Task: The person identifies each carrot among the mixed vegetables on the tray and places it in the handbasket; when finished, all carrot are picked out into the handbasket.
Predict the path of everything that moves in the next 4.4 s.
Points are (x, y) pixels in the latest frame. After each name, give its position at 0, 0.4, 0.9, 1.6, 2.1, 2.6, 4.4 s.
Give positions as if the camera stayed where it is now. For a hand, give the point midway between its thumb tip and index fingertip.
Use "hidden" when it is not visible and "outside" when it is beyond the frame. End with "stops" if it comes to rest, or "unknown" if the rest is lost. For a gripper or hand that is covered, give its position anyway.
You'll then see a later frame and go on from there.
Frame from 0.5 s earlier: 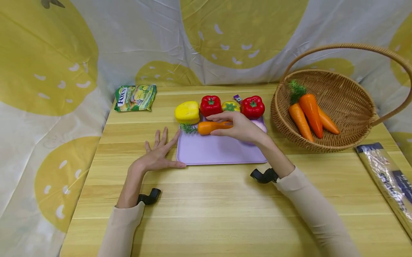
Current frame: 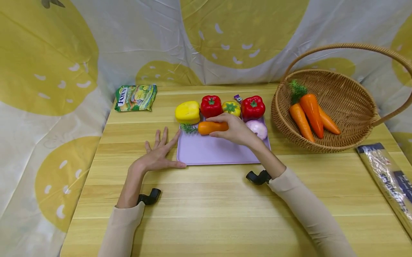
orange carrot with green leafy top: (214, 128) (213, 128) (210, 134) (210, 134) (213, 136) (236, 123) (318, 106)
right hand: (204, 127) (203, 128) (202, 133) (202, 133) (205, 133) (228, 118) (307, 99)

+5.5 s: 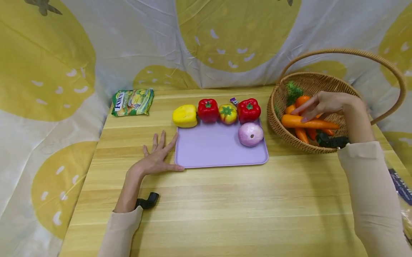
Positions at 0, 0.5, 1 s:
orange carrot with green leafy top: (305, 122) (300, 132) (300, 132)

